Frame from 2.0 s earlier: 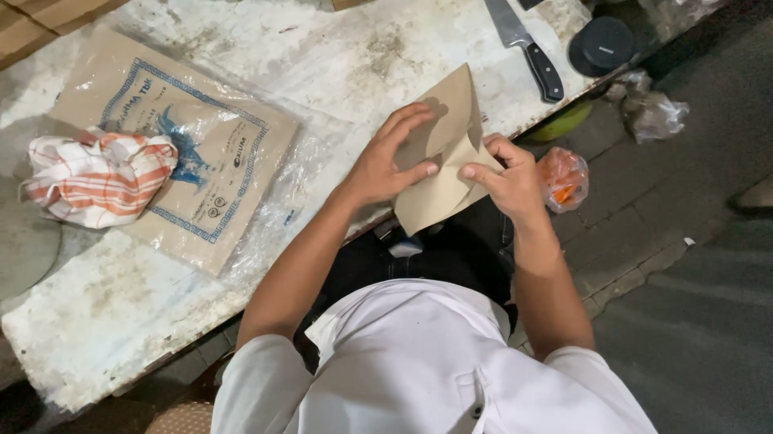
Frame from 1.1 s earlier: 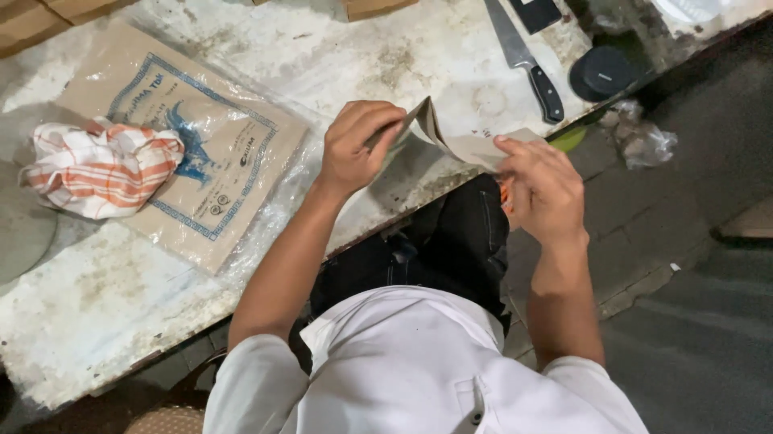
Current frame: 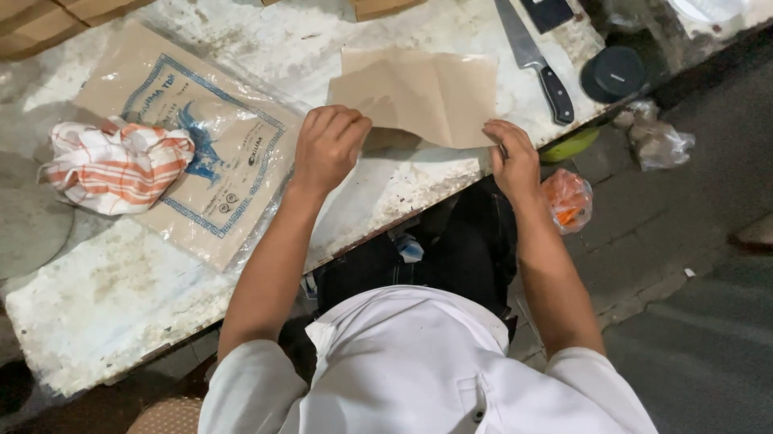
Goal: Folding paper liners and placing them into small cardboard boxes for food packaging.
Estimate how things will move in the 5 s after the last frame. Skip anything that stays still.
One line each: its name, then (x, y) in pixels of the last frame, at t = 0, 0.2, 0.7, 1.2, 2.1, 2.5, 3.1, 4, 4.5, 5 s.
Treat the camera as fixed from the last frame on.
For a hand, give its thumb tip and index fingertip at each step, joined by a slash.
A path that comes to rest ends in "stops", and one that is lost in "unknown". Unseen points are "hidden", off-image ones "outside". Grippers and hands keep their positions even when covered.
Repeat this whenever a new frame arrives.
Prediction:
large creased brown paper sheet: (417, 96) (413, 109) (379, 91) (107, 86) (218, 103) (263, 105) stops
folded brown paper liner: (417, 96) (383, 92) (158, 184) (120, 335) (245, 282) (374, 187) (445, 129) (416, 161) (440, 156) (451, 143)
black-handled kitchen knife: (535, 60) (535, 60) (535, 60) (535, 60) (535, 60) (535, 60) (535, 60) (535, 60) (535, 60) (526, 118)
left hand: (364, 123)/(369, 125) (294, 104)/(313, 103) (93, 279)/(98, 268) outside (154, 286)/(163, 282) (337, 126)/(345, 115) (414, 44)/(423, 23) (381, 154)/(385, 129) (435, 191)/(438, 155) (468, 157)/(465, 124)
right hand: (494, 141)/(485, 127) (493, 124)/(486, 112) (374, 28)/(348, 21) (74, 27)/outside (280, 199)/(238, 169) (427, 228)/(420, 176) (481, 185)/(494, 163) (419, 212)/(414, 189) (538, 147)/(556, 128) unknown

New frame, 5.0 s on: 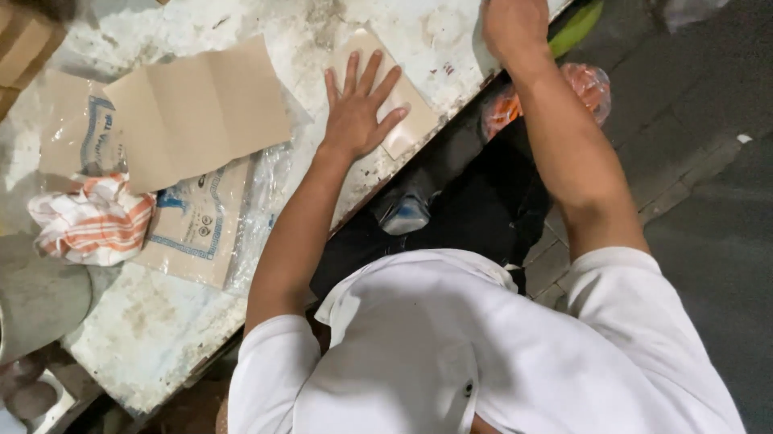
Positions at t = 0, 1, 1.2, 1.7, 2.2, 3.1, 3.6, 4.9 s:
folded brown paper liner: (386, 96) (384, 53) (393, 60) (397, 72) (398, 59) (401, 66) (411, 103) (410, 99)
black-handled kitchen knife: (480, 35) (481, 178) (474, 175) (428, 148) (434, 142) (437, 139) (445, 166) (569, 128)
left hand: (406, 108)/(399, 67) (415, 84)/(408, 39) (419, 100)/(419, 53) (438, 85)/(419, 33) (439, 85)/(423, 31) (441, 101)/(427, 39) (438, 89)/(429, 40) (439, 85)/(426, 34)

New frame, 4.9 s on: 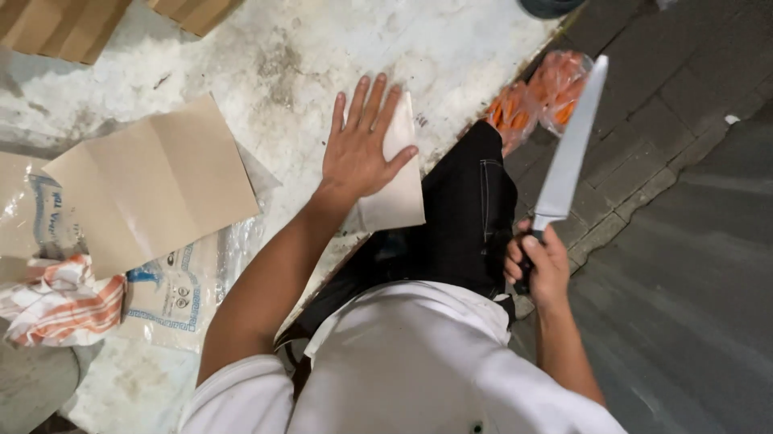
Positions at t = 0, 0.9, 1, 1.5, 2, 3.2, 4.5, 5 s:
folded brown paper liner: (386, 163) (346, 126) (341, 123) (333, 135) (342, 126) (339, 136) (371, 158) (383, 172)
black-handled kitchen knife: (559, 187) (515, 211) (510, 209) (497, 208) (468, 225) (415, 223) (430, 229) (426, 228)
left hand: (418, 148)/(399, 89) (343, 196)/(354, 181) (331, 181)/(334, 155) (371, 157)/(361, 167) (401, 164)/(382, 102) (386, 156)/(350, 91) (412, 210)/(394, 133) (418, 220)/(399, 142)
right hand: (522, 238)/(517, 229) (471, 253)/(477, 244) (468, 254)/(473, 244) (463, 256)/(465, 248) (472, 273)/(460, 267) (426, 258)/(416, 258) (430, 273)/(422, 271) (421, 258)/(415, 258)

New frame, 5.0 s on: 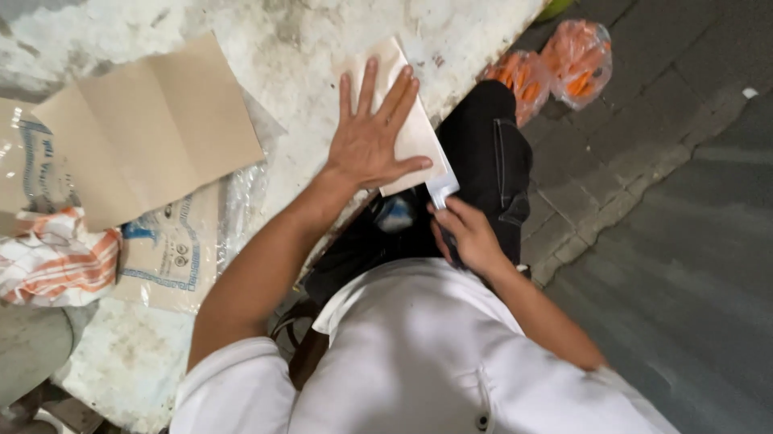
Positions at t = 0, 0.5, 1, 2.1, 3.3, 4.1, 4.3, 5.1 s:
folded brown paper liner: (396, 118) (392, 114) (394, 122) (376, 159) stops
small cut brown paper piece: hidden hidden hidden (318, 40) (312, 15) stops
black-handled kitchen knife: (441, 183) (440, 155) (434, 130) outside outside stops
small brown cardboard box: hidden hidden hidden hidden outside (340, 86) (343, 96) (322, 77)
left hand: (435, 163)/(414, 79) (432, 163)/(417, 79) (422, 115)/(404, 53) (377, 147)/(356, 87) (308, 138)/(277, 101) (335, 146)/(289, 91) (311, 141)/(285, 121) (263, 121)/(252, 90)
right hand: (438, 209)/(430, 211) (433, 191)/(425, 194) (425, 177)/(430, 197) (474, 65)/(476, 9) outside (380, 84)/(400, 26) (389, 95)/(408, 28) (412, 75)/(403, 35)

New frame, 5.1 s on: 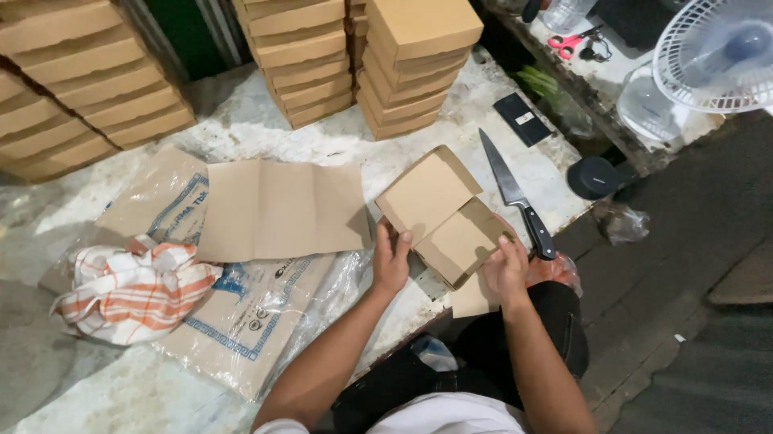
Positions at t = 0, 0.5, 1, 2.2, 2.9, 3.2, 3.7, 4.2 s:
folded brown paper liner: (472, 295) (472, 295) (472, 295) (497, 252) (554, 275) (459, 257) (458, 258) (458, 265)
small brown cardboard box: (444, 219) (441, 211) (407, 205) (397, 210) (440, 225) (448, 218) (454, 227) (457, 231)
left hand: (408, 230)/(395, 212) (425, 232)/(407, 215) (380, 214)/(387, 216) (376, 235)/(379, 228) (408, 232)/(391, 208) (403, 237)/(399, 205) (415, 260)/(407, 207) (414, 262)/(407, 210)
right hand: (500, 236)/(496, 214) (496, 238)/(497, 214) (502, 263)/(511, 245) (523, 286)/(522, 277) (590, 261)/(591, 257) (503, 249)/(508, 244) (489, 267)/(514, 240) (492, 283)/(485, 279)

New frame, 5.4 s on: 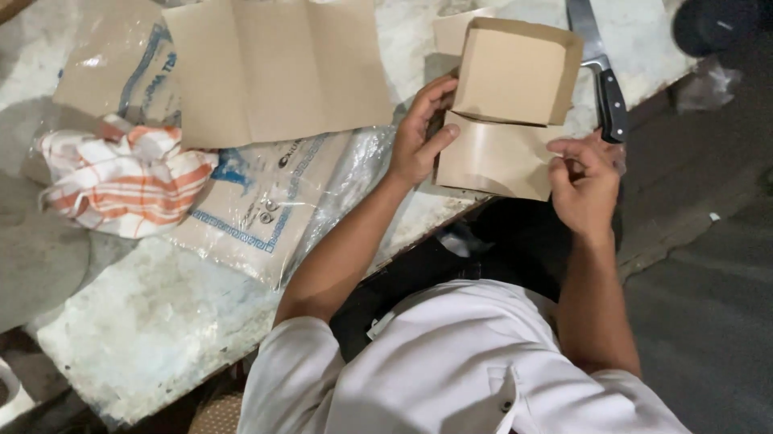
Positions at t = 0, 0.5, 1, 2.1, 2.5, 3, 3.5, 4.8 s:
folded brown paper liner: (498, 157) (490, 164) (485, 166) (486, 162) (495, 137) hidden hidden hidden
small brown cardboard box: (510, 106) (513, 113) (512, 118) (513, 114) (511, 108) (525, 112) (521, 102) (575, 62)
left hand: (455, 127)/(453, 82) (442, 148)/(457, 85) (448, 150)/(456, 90) (473, 134)/(463, 89) (449, 120)/(454, 86) (473, 151)/(490, 124) (481, 152)/(488, 129) (466, 125)/(463, 105)
right hand: (561, 157)/(552, 148) (520, 176)/(528, 167) (512, 188)/(520, 170) (493, 205)/(515, 165) (528, 166)/(573, 127) (548, 141)/(588, 119) (512, 155)/(543, 133) (610, 93)/(643, 43)

